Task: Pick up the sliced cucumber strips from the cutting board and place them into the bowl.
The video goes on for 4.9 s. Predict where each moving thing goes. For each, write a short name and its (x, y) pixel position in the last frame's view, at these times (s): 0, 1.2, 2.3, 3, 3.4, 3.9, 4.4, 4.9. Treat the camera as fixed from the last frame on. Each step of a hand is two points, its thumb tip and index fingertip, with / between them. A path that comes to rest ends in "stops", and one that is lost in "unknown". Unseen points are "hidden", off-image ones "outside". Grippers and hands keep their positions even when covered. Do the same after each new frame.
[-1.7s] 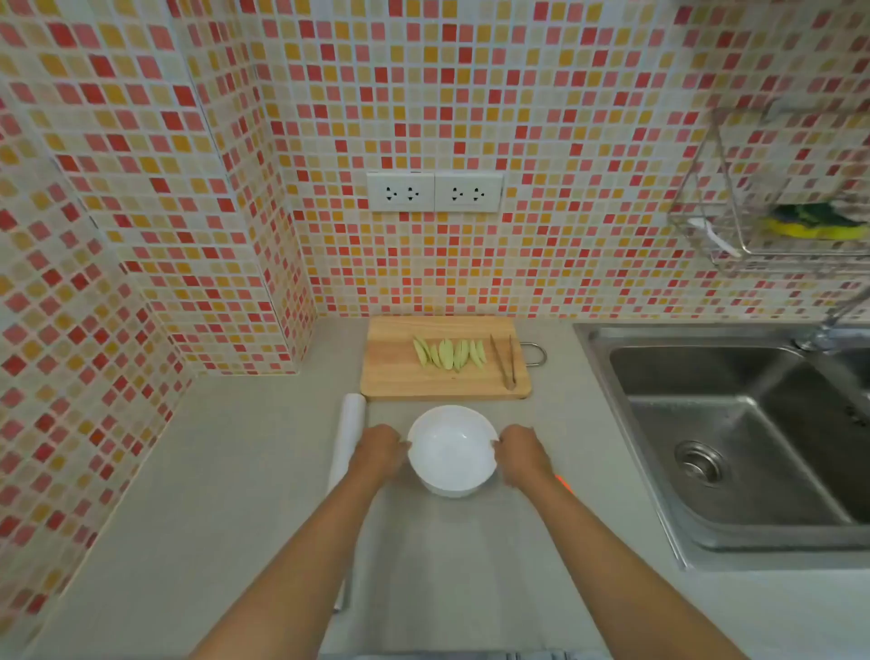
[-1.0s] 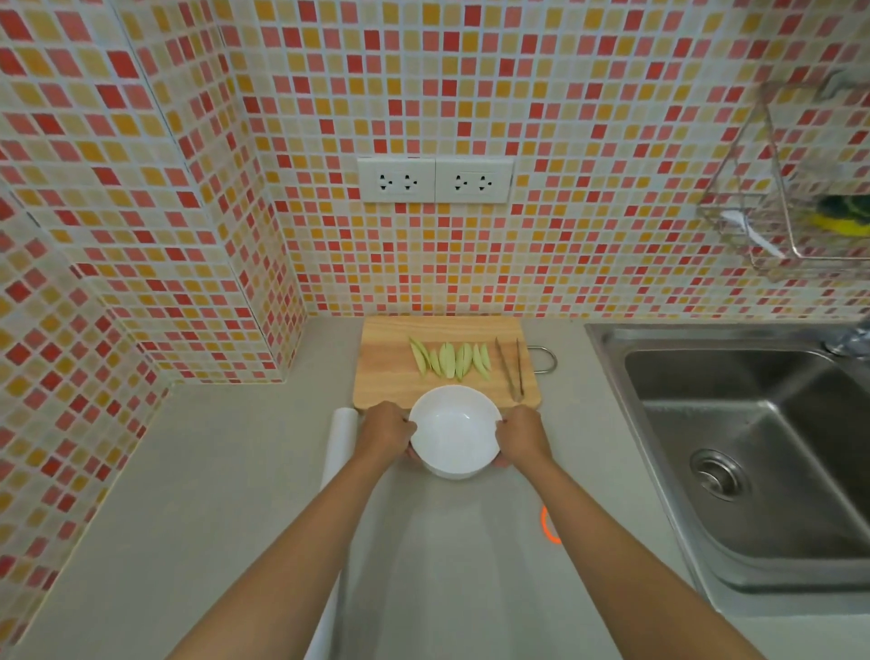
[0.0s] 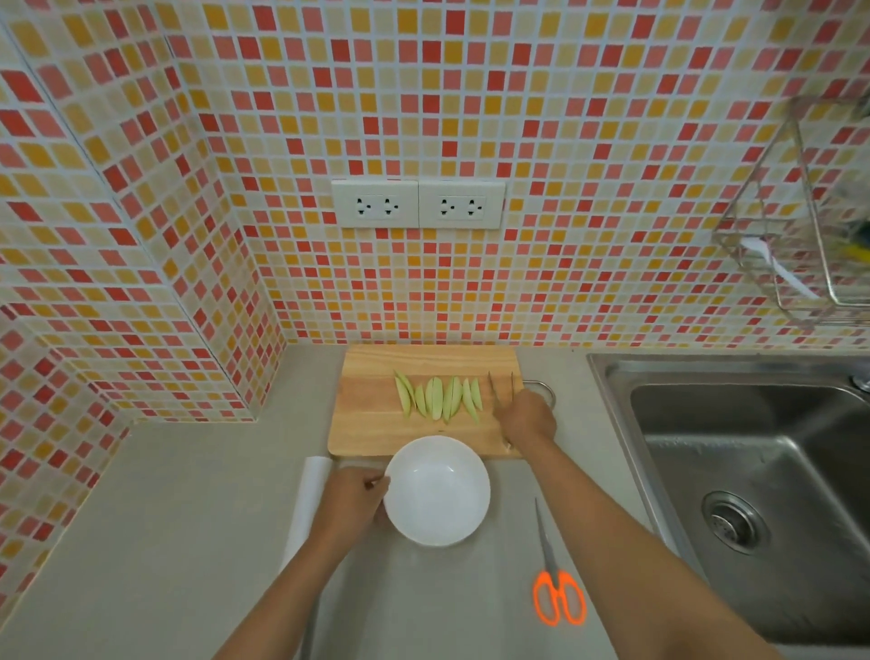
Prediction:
metal tongs: (504, 400) (487, 408) (461, 485) (482, 410) (463, 504) (466, 408) (465, 401) (473, 403)
cucumber strip: (468, 399) (468, 399) (438, 501) stops
cucumber strip: (477, 395) (477, 395) (477, 395) (473, 394) (447, 492) (451, 500) stops
left hand: (384, 479)/(385, 505) (382, 479)/(401, 489) (385, 472)/(382, 495) (386, 470)/(381, 497) (388, 473)/(386, 494) (390, 471)/(385, 492) (389, 470)/(386, 495) (389, 471)/(389, 498)
right hand: (503, 408)/(509, 415) (503, 431)/(492, 436) (478, 502)/(484, 518) (502, 428)/(493, 436) (482, 518)/(493, 537) (481, 423)/(479, 432) stops

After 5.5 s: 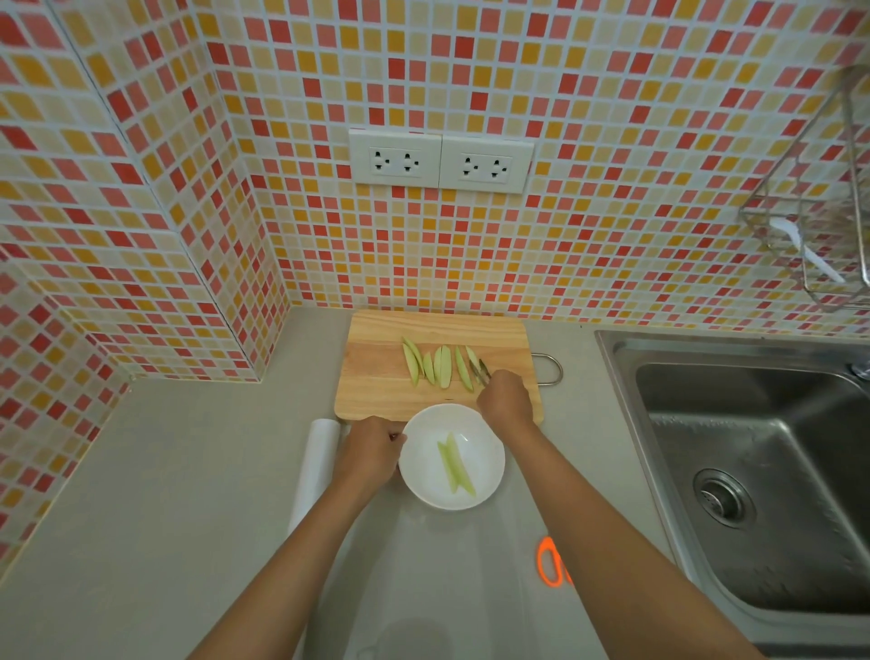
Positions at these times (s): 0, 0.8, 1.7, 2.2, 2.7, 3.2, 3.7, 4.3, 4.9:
metal tongs: (484, 373) (486, 422) (479, 461) (477, 375) (453, 371) (451, 370) (467, 434) (444, 378) (432, 365)
cucumber strip: (474, 361) (430, 478) stops
cucumber strip: (462, 369) (462, 369) (457, 444) (437, 473) stops
wide cucumber strip: (443, 366) (443, 366) (443, 366) (443, 366) (443, 365) (443, 365) (450, 417) (457, 460) (457, 460)
right hand: (498, 397)/(491, 401) (504, 442)/(509, 463) (502, 475)/(515, 491) (489, 388)/(490, 403) (467, 392)/(463, 395) (464, 388)/(458, 391) (482, 450)/(489, 472) (460, 394)/(462, 406) (449, 388)/(441, 390)

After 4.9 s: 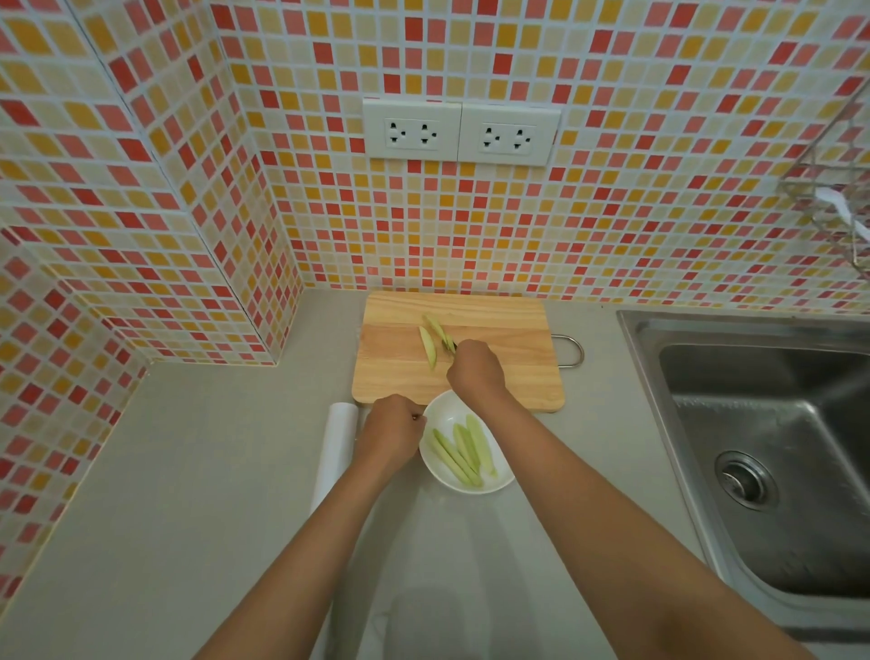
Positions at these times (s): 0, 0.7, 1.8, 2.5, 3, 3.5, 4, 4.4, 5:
white bowl: (468, 442) (472, 442) (469, 443) (474, 442) (473, 440) (474, 439) (473, 440) (475, 465) (472, 509)
metal tongs: (451, 348) (492, 479) (440, 352) (503, 469) (545, 350) (525, 347) (533, 370) stops
pair of cucumber strips: (442, 335) (465, 436) hidden hidden hidden hidden hidden hidden hidden
cucumber strip: (428, 347) (428, 347) (432, 339) (482, 445) hidden hidden hidden hidden hidden
left hand: (414, 420)/(418, 433) (414, 421)/(418, 433) (419, 417)/(426, 433) (419, 419)/(423, 431) (418, 417)/(423, 433) (417, 421)/(420, 434) (419, 426)/(431, 437) (411, 458)/(431, 461) (404, 496)/(427, 483)
right hand: (468, 371)/(461, 373) (509, 487)/(505, 499) (452, 369)/(441, 370) (520, 485)/(518, 487) (548, 365)/(552, 373) (530, 368)/(536, 369) (535, 390)/(539, 418) (532, 464)/(525, 489) (529, 504)/(521, 536)

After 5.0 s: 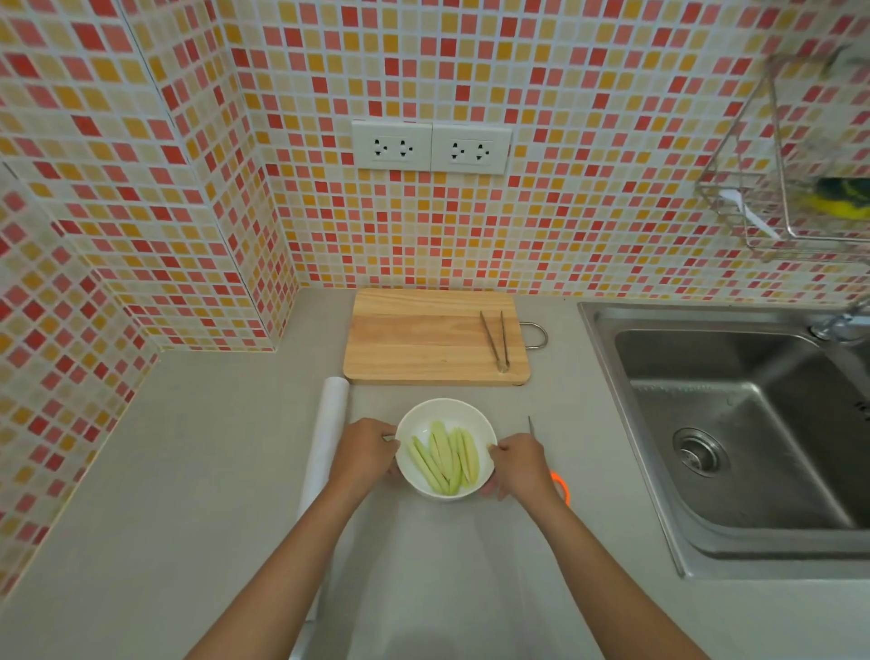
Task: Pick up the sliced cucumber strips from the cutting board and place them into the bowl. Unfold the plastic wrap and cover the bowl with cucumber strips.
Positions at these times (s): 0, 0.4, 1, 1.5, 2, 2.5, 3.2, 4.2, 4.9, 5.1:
roll of plastic wrap: (317, 486) (317, 486) (326, 492) (330, 485) (419, 427) (440, 438) (432, 441) (417, 408) (404, 351) (400, 350)
left hand: (389, 446)/(409, 437) (391, 440)/(394, 429) (328, 441)/(309, 461) (338, 446)/(331, 462) (420, 377)/(426, 382) (449, 384)/(453, 386) (437, 382)/(443, 389) (416, 350)/(429, 350) (387, 293)/(396, 310) (381, 292)/(396, 315)
right hand: (496, 450)/(489, 474) (491, 448)/(487, 475) (500, 421)/(497, 458) (499, 425)/(495, 451) (457, 362)/(446, 380) (478, 337)/(463, 349) (463, 327)/(455, 348) (447, 327)/(433, 339) (426, 407)/(435, 438) (438, 408)/(440, 437)

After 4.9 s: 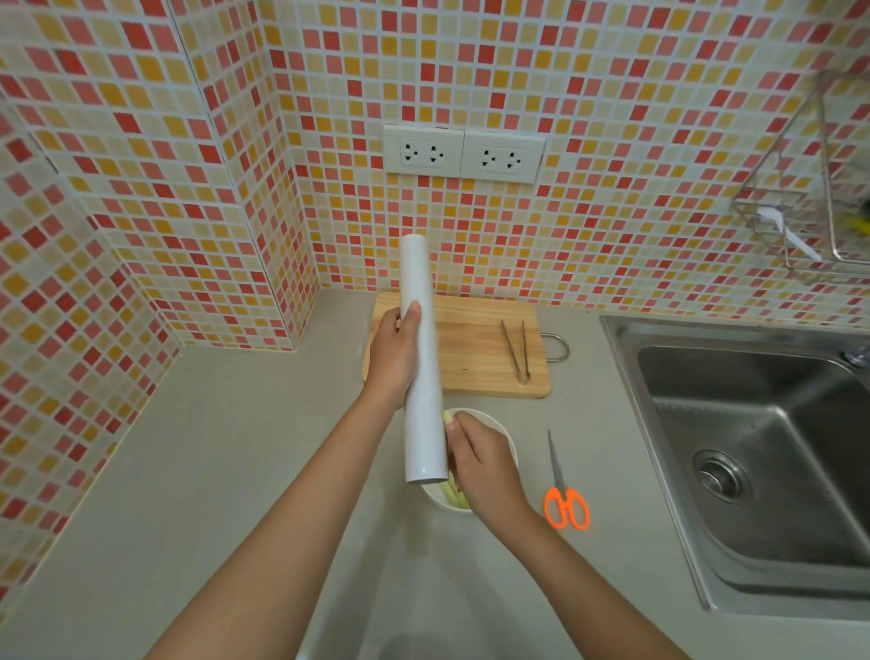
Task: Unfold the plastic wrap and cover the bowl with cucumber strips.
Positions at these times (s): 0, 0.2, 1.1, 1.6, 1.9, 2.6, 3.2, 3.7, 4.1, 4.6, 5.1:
roll of plastic wrap: (421, 357) (417, 355) (425, 362) (441, 388) (441, 398) (441, 426) (435, 444) (441, 451) (438, 454) (435, 451) (432, 448)
left hand: (415, 300)/(422, 318) (408, 299)/(422, 323) (413, 301)/(428, 327) (434, 328)/(449, 357) (429, 339)/(453, 350) (448, 368)/(456, 382) (448, 388)/(448, 386) (461, 394)/(455, 383) (458, 399)/(450, 383) (451, 398)/(443, 383) (444, 388)/(437, 383)
right hand: (449, 418)/(459, 452) (462, 421)/(464, 451) (470, 396)/(466, 425) (472, 378)/(476, 406) (483, 389)/(484, 417) (482, 373)/(486, 400) (493, 393)/(489, 420) (467, 337)/(473, 367) (468, 343)/(473, 367) (455, 353)/(467, 386) (477, 373)/(474, 401)

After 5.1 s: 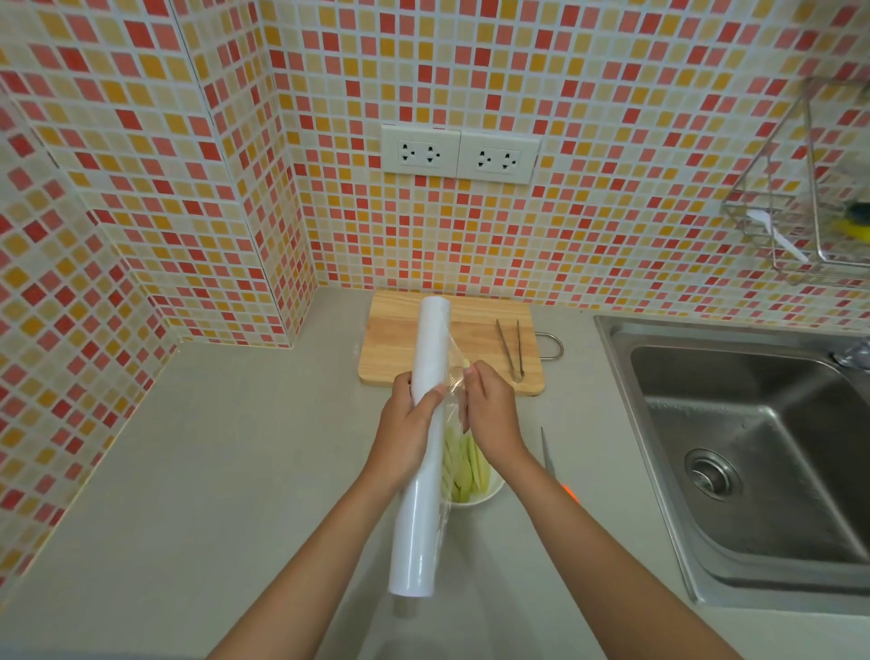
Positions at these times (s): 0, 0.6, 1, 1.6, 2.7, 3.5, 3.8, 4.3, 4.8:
roll of plastic wrap: (426, 442) (428, 453) (425, 456) (425, 456) (426, 450) (427, 439) (426, 439) (435, 440) (431, 422)
left hand: (438, 383)/(432, 379) (437, 389)/(434, 384) (438, 392)/(433, 386) (432, 393)/(432, 388) (425, 380)/(440, 399) (440, 376)/(438, 390) (429, 375)/(436, 395) (436, 377)/(436, 399) (440, 366)/(429, 373)
right hand: (470, 369)/(467, 396) (461, 349)/(463, 368) (467, 341)/(467, 370) (477, 347)/(470, 365) (471, 346)/(463, 370) (483, 364)/(472, 383) (484, 358)/(476, 375) (498, 361)/(484, 377) (487, 348)/(474, 367)

